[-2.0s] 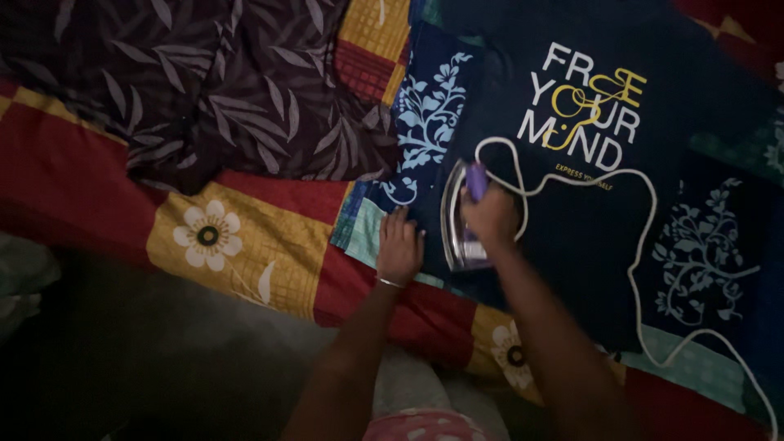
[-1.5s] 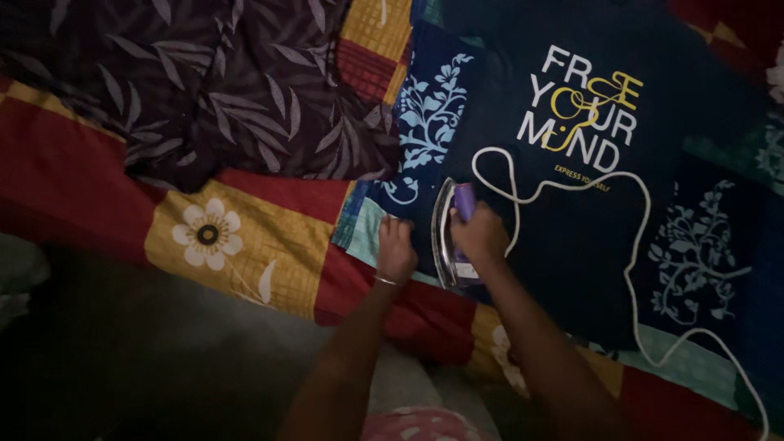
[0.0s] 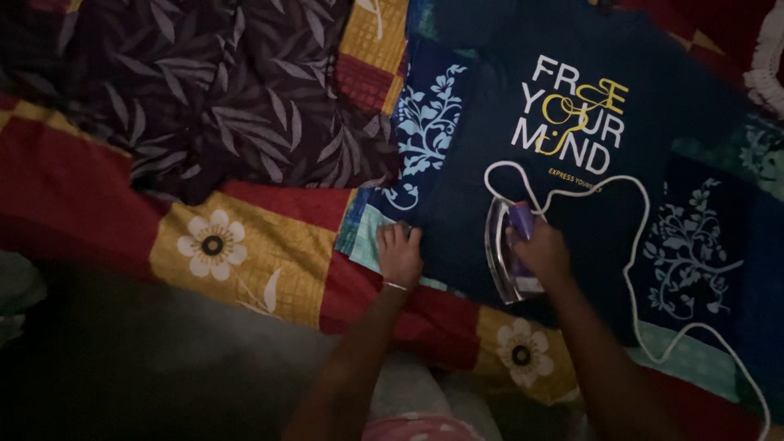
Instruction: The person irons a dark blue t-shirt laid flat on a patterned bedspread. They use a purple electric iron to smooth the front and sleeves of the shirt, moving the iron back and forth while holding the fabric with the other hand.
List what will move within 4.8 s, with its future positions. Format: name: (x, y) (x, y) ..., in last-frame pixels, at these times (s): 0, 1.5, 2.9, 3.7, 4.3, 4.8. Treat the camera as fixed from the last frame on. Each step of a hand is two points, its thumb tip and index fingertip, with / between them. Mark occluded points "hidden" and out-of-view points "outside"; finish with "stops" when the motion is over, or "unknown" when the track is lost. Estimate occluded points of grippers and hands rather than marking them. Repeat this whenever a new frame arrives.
purple electric iron: (514, 251) (501, 208) (473, 260) (507, 226) (496, 212) (500, 202)
left hand: (412, 244)/(416, 229) (435, 235)/(429, 205) (407, 227)/(400, 203) (425, 233)/(412, 209) stops
right hand: (507, 232)/(524, 229) (489, 183)/(507, 180) (459, 258)/(471, 244) (499, 206)/(514, 204) (483, 196)/(501, 189) (493, 186)/(509, 186)

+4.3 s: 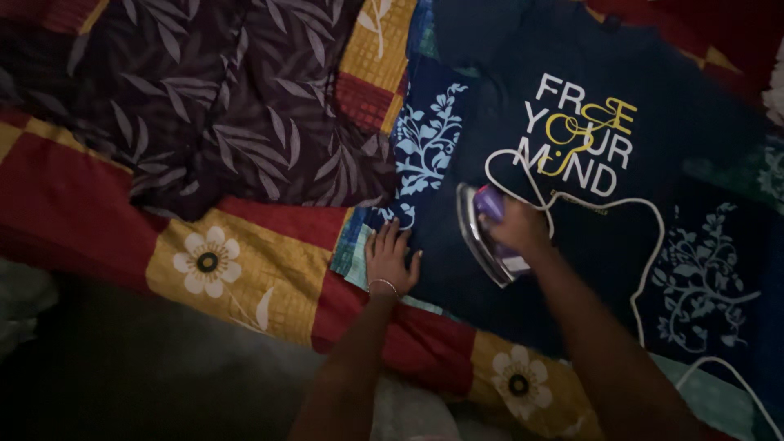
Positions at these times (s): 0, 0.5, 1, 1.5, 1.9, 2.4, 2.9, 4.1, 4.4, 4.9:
purple electric iron: (492, 234) (497, 223) (498, 225) (471, 262) (472, 294) (447, 297) (471, 289) (520, 279) (517, 242) (515, 225)
left hand: (417, 251)/(406, 228) (417, 249)/(406, 226) (415, 249)/(405, 226) (410, 245)/(402, 225) (390, 239)/(389, 221) (372, 235)/(383, 221) (408, 246)/(391, 220) (414, 249)/(404, 224) (418, 250)/(405, 224) (419, 254)/(405, 227)
right hand: (479, 217)/(499, 210) (490, 207)/(507, 207) (491, 208)/(507, 206) (458, 255)/(470, 241) (463, 300)/(467, 279) (436, 305)/(443, 289) (456, 280)/(469, 270) (512, 265)/(531, 260) (512, 223)/(526, 225) (508, 205)/(521, 205)

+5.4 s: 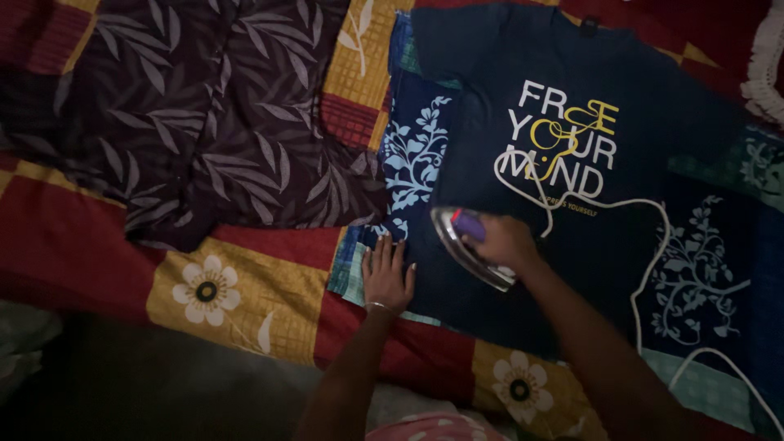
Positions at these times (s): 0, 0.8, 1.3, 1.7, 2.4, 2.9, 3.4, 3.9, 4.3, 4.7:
purple electric iron: (475, 246) (537, 248) (536, 265) (533, 286) (517, 309) (537, 327) (507, 326) (511, 304) (480, 302) (553, 300)
left hand: (412, 265)/(398, 239) (413, 265)/(400, 240) (458, 270)/(455, 238) (456, 266)/(450, 235) (437, 252)/(430, 230) (408, 268)/(398, 248) (416, 286)/(395, 255) (402, 285)/(397, 269) stops
right hand: (464, 239)/(474, 225) (534, 229)/(548, 232) (532, 247)/(556, 244) (528, 270)/(545, 269) (508, 318)/(510, 302) (537, 341)/(536, 321) (497, 335)/(500, 316) (500, 311)/(512, 297) (471, 309)/(480, 292) (540, 286)/(554, 276)

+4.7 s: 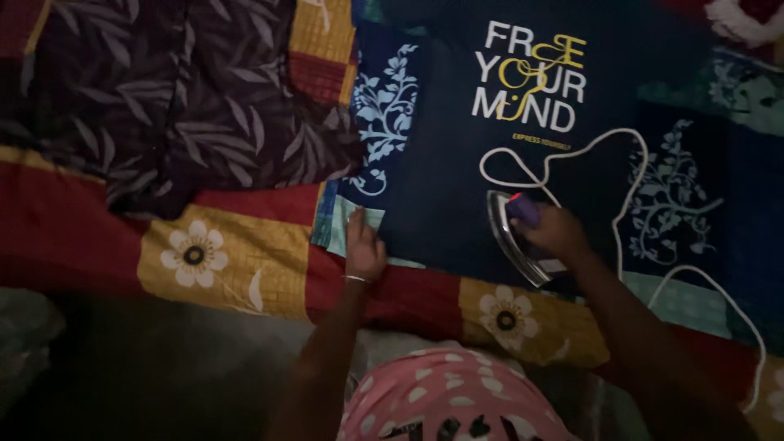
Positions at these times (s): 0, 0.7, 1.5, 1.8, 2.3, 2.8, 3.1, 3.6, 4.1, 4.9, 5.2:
purple electric iron: (524, 236) (553, 248) (545, 266) (586, 241) (564, 247) (570, 244) (604, 234) (607, 247) (601, 256) (638, 259) (643, 247)
left hand: (377, 236)/(371, 226) (459, 241)/(446, 210) (490, 248)/(477, 216) (489, 243)/(478, 211) (495, 230)/(484, 197) (494, 228)/(485, 198) (493, 230)/(487, 200) (525, 250)/(519, 214) (527, 248)/(522, 214) (520, 237)/(509, 207) (518, 236)/(507, 206)
right hand: (510, 223)/(525, 214) (543, 226)/(561, 224) (537, 249)/(554, 245) (582, 214)/(596, 219) (556, 227)/(573, 229) (565, 223)/(580, 226) (602, 211)/(614, 219) (608, 223)/(616, 232) (600, 234)/(614, 240) (642, 233)/(655, 241) (649, 223)/(662, 233)

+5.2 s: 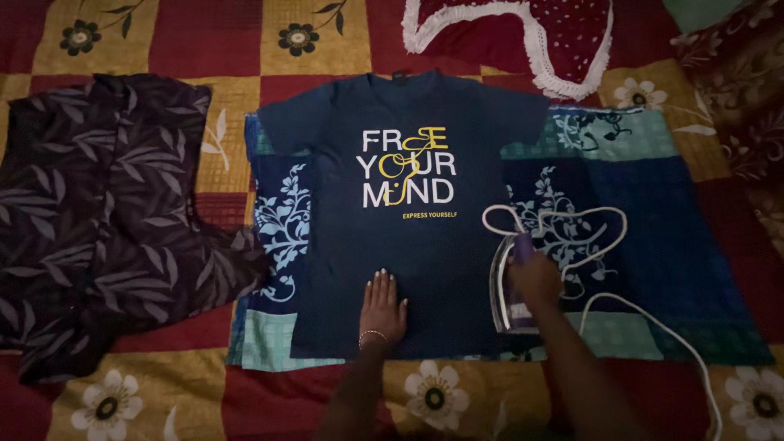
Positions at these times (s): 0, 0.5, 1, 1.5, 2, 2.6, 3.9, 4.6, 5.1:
purple electric iron: (518, 284) (518, 272) (523, 280) (520, 293) (511, 289) (514, 289) (514, 312) (527, 317) (529, 306)
left hand: (405, 299)/(390, 275) (406, 301)/(391, 275) (407, 303)/(392, 277) (407, 303)/(394, 278) (437, 294)/(422, 268) (447, 301)/(434, 273) (435, 309)/(424, 282) (434, 315)/(425, 286) (437, 316)/(426, 288)
right hand: (511, 260)/(530, 267) (509, 247)/(527, 252) (514, 255)/(531, 261) (512, 271)/(528, 275) (500, 267)/(518, 271) (504, 268)/(520, 276) (506, 321)/(506, 304) (523, 328)/(522, 308) (511, 298)/(531, 290)

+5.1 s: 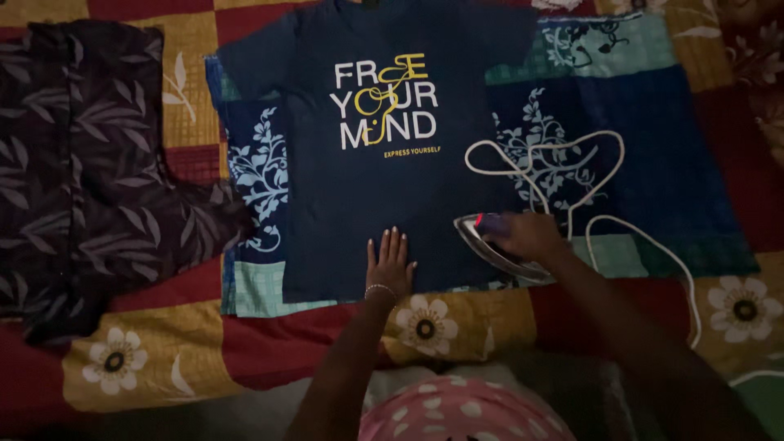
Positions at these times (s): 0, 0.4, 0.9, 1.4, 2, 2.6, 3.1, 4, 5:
purple electric iron: (505, 245) (493, 219) (489, 175) (467, 171) (480, 166) (494, 156) (491, 140) (473, 130) (476, 107)
left hand: (415, 262)/(403, 235) (429, 254)/(414, 224) (430, 252)/(419, 223) (432, 248)/(427, 222) (437, 274)/(443, 240) (455, 288)/(460, 280) (442, 191)/(440, 167) (429, 136)/(425, 113) (430, 135)/(424, 114)
right hand: (486, 239)/(507, 228) (480, 195)/(499, 210) (480, 156)/(491, 161) (452, 153)/(468, 160) (469, 150)/(488, 153) (486, 138)/(501, 141) (481, 122)/(499, 126) (461, 115)/(478, 116) (466, 86)/(484, 93)

